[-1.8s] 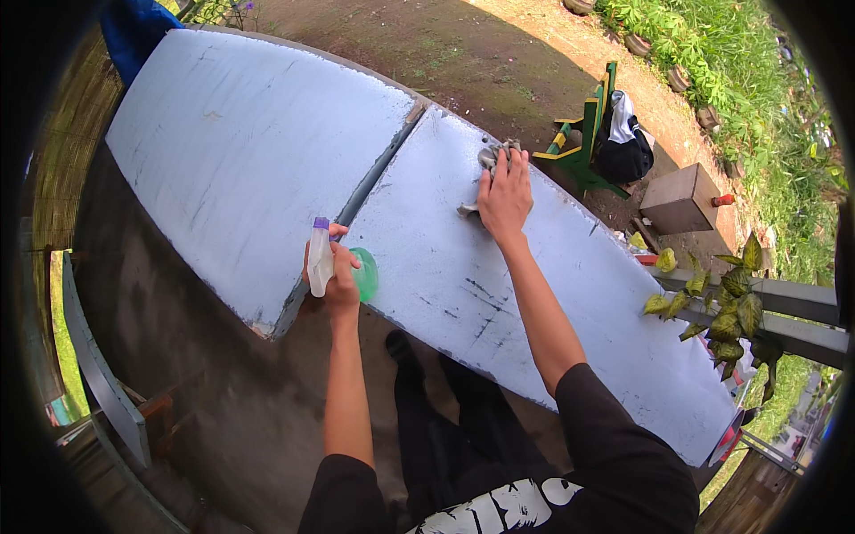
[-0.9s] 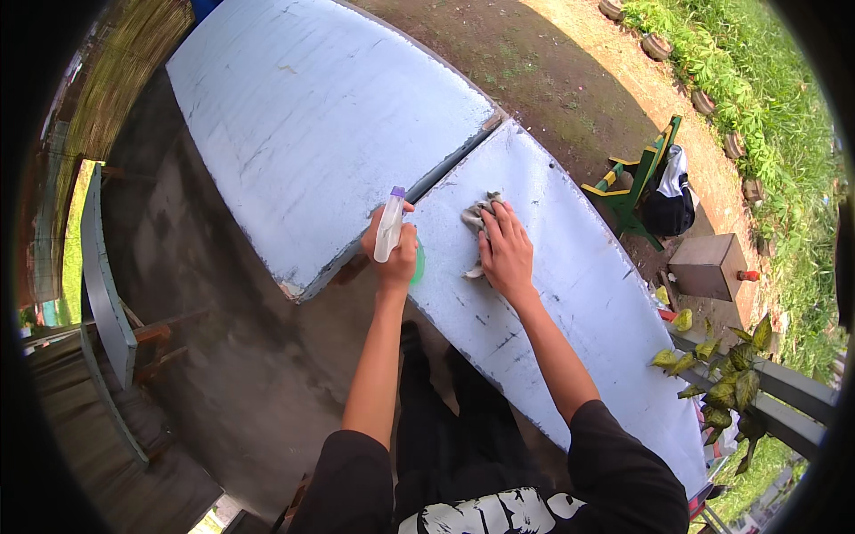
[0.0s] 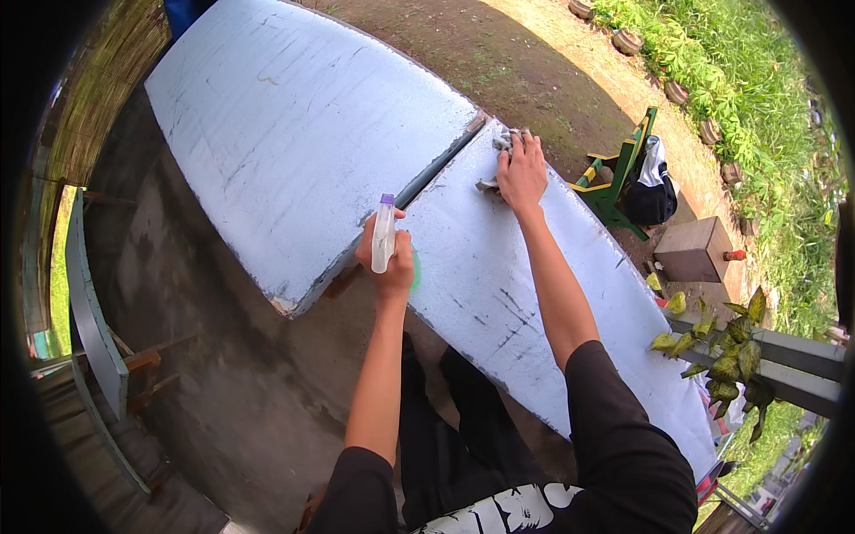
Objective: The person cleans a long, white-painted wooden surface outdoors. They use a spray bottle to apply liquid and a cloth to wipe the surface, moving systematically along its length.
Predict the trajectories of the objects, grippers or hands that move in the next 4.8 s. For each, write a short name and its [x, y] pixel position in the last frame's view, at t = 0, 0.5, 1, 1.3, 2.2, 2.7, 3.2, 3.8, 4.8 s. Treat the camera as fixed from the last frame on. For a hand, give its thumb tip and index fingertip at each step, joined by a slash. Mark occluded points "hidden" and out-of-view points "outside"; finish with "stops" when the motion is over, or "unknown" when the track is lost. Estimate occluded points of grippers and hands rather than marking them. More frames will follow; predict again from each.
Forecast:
green spray bottle with white and purple trigger head: [394, 248] [386, 249] [382, 242] [390, 246] [305, 288] [331, 308] [440, 342] [527, 379] [521, 386]
crumpled grey cloth: [505, 156] [515, 213] [474, 279] [449, 199] [392, 274] [401, 262] [565, 331] [606, 395] [569, 399]
left hand: [395, 234]/[398, 217] [387, 233]/[390, 218] [384, 227]/[388, 211] [391, 229]/[395, 214] [309, 271]/[313, 262] [335, 291]/[342, 291] [445, 329]/[456, 316] [532, 369]/[547, 360] [526, 375]/[540, 367]
right hand: [501, 157]/[512, 140] [510, 197]/[514, 190] [474, 286]/[472, 261] [447, 211]/[448, 187] [399, 275]/[399, 261] [409, 261]/[415, 251] [570, 325]/[578, 320] [615, 388]/[620, 386] [569, 400]/[576, 392]

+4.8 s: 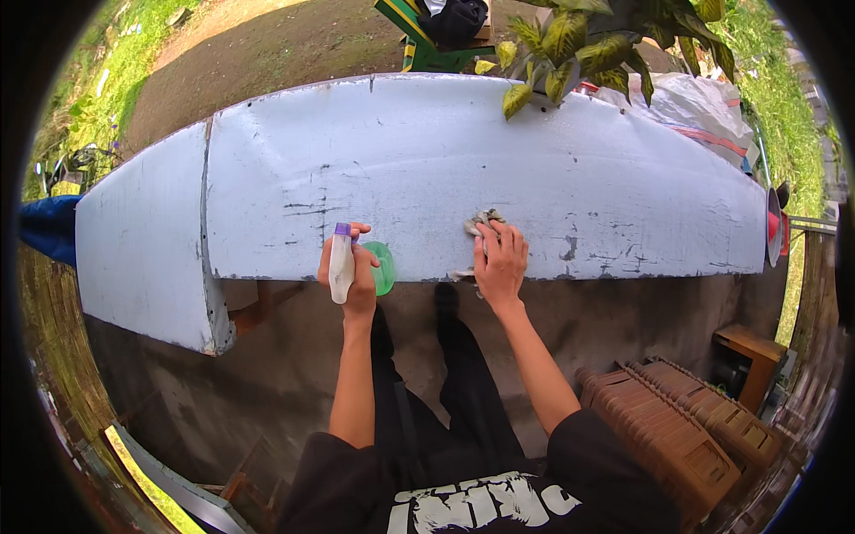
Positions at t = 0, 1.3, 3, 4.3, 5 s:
green spray bottle with white and purple trigger head: [357, 267] [166, 304] [207, 224] [173, 388] [193, 365]
crumpled grey cloth: [482, 239] [237, 175] [390, 165] [188, 322] [211, 291]
left hand: [355, 252]/[356, 234] [164, 293]/[159, 284] [206, 212]/[203, 201] [157, 360]/[166, 369] [190, 334]/[193, 342]
right hand: [482, 239]/[484, 226] [232, 165]/[233, 159] [387, 151]/[395, 144] [182, 315]/[184, 307] [205, 272]/[209, 264]

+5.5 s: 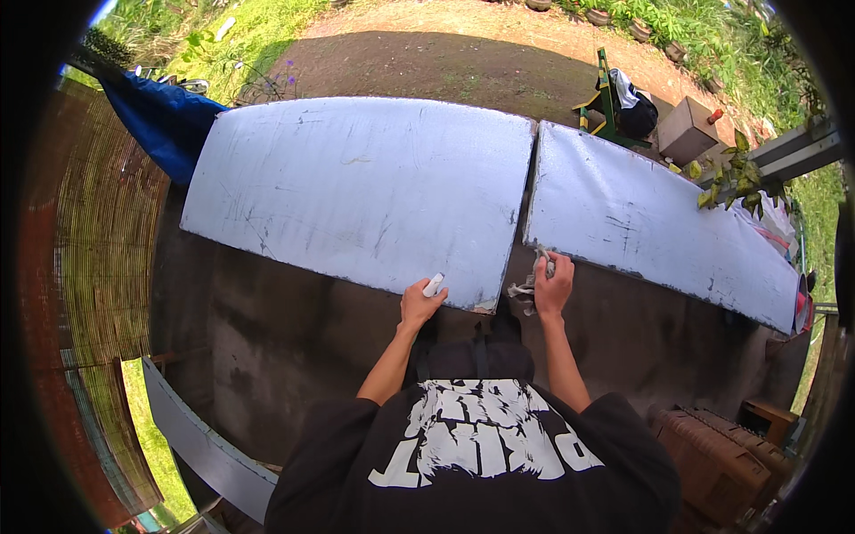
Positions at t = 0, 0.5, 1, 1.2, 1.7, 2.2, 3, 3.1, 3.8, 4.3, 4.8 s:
green spray bottle with white and purple trigger head: [429, 296] [414, 313] [398, 307] [391, 294] [403, 260] [416, 216] [438, 188] [437, 188] [413, 211] [389, 282] [398, 341]
crumpled grey cloth: [534, 276] [499, 339] [491, 340] [487, 332] [497, 302] [497, 248] [510, 237] [510, 235] [507, 236] [492, 264] [506, 288]
left hand: [446, 290]/[432, 293] [436, 299]/[425, 298] [418, 291]/[409, 293] [410, 276]/[400, 280] [425, 241]/[416, 247] [441, 201]/[430, 206] [462, 173]/[450, 179] [461, 171]/[449, 177] [430, 190]/[422, 198] [397, 257]/[393, 266] [402, 317]/[400, 323]
right hand: [543, 260]/[546, 257] [514, 325]/[522, 324] [505, 329]/[513, 327] [500, 322]/[508, 320] [508, 290]/[516, 289] [506, 234]/[512, 233] [518, 223]/[524, 223] [519, 224]/[525, 223] [514, 223]/[519, 222] [495, 245]/[501, 241] [506, 276]/[510, 268]

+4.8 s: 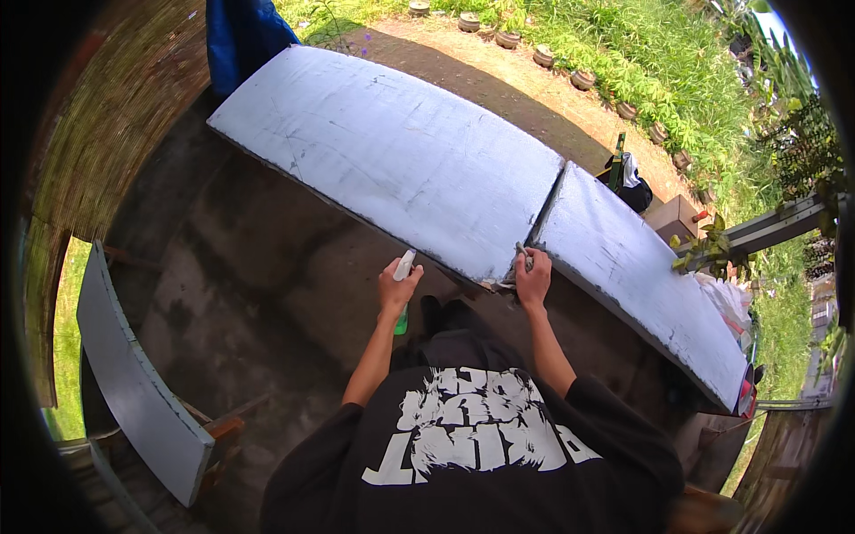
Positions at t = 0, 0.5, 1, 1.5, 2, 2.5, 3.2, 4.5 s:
green spray bottle with white and purple trigger head: [402, 290] [428, 298] [452, 290] [452, 326] [453, 325] [439, 275] [439, 256] [446, 197]
crumpled grey cloth: [517, 267] [514, 252] [504, 225] [444, 258] [477, 204] [503, 209] [509, 199] [524, 191]
left hand: [416, 265]/[410, 273] [440, 275]/[433, 283] [444, 271]/[443, 274] [439, 311]/[439, 312] [438, 313]/[437, 313] [429, 263]/[426, 264] [434, 241]/[431, 239] [443, 186]/[437, 186]
right hand: [521, 255]/[525, 251] [514, 239]/[517, 234] [498, 218]/[496, 209] [447, 266]/[441, 259] [467, 201]/[470, 194] [504, 217]/[496, 208] [510, 204]/[503, 193] [530, 199]/[521, 185]

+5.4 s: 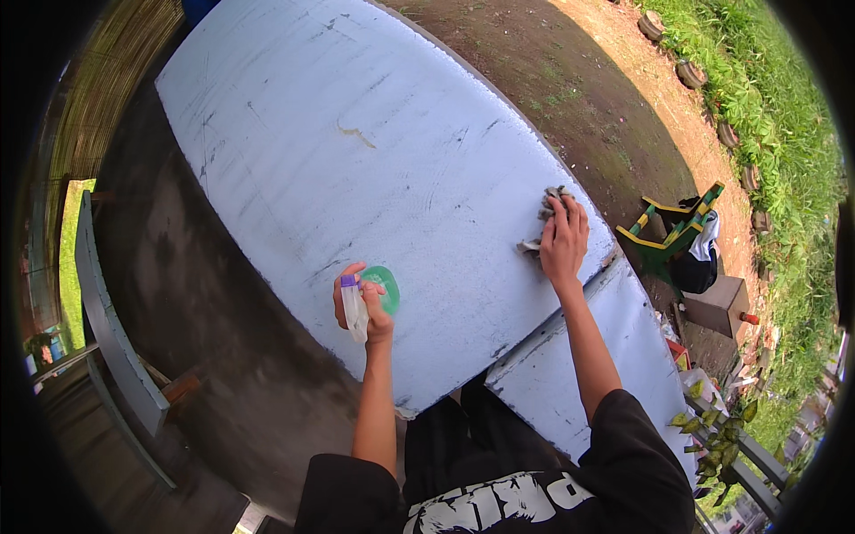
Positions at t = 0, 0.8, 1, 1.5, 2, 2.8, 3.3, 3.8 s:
green spray bottle with white and purple trigger head: [366, 299] [376, 297] [372, 297] [377, 293] [376, 293] [246, 292] [246, 254] [253, 248]
crumpled grey cloth: [549, 218] [522, 170] [426, 185] [516, 182] [502, 248] [524, 293] [401, 307] [338, 267]
left hand: [366, 284]/[358, 274] [378, 282]/[370, 273] [374, 281]/[366, 271] [379, 276]/[373, 269] [376, 278]/[369, 271] [239, 271]/[239, 265] [247, 234]/[247, 226] [259, 232]/[254, 220]
right hand: [549, 222]/[549, 201] [521, 169]/[526, 153] [420, 206]/[425, 180] [504, 180]/[519, 158] [496, 272]/[495, 249] [506, 292]/[526, 281] [388, 319]/[397, 302] [334, 284]/[337, 265]

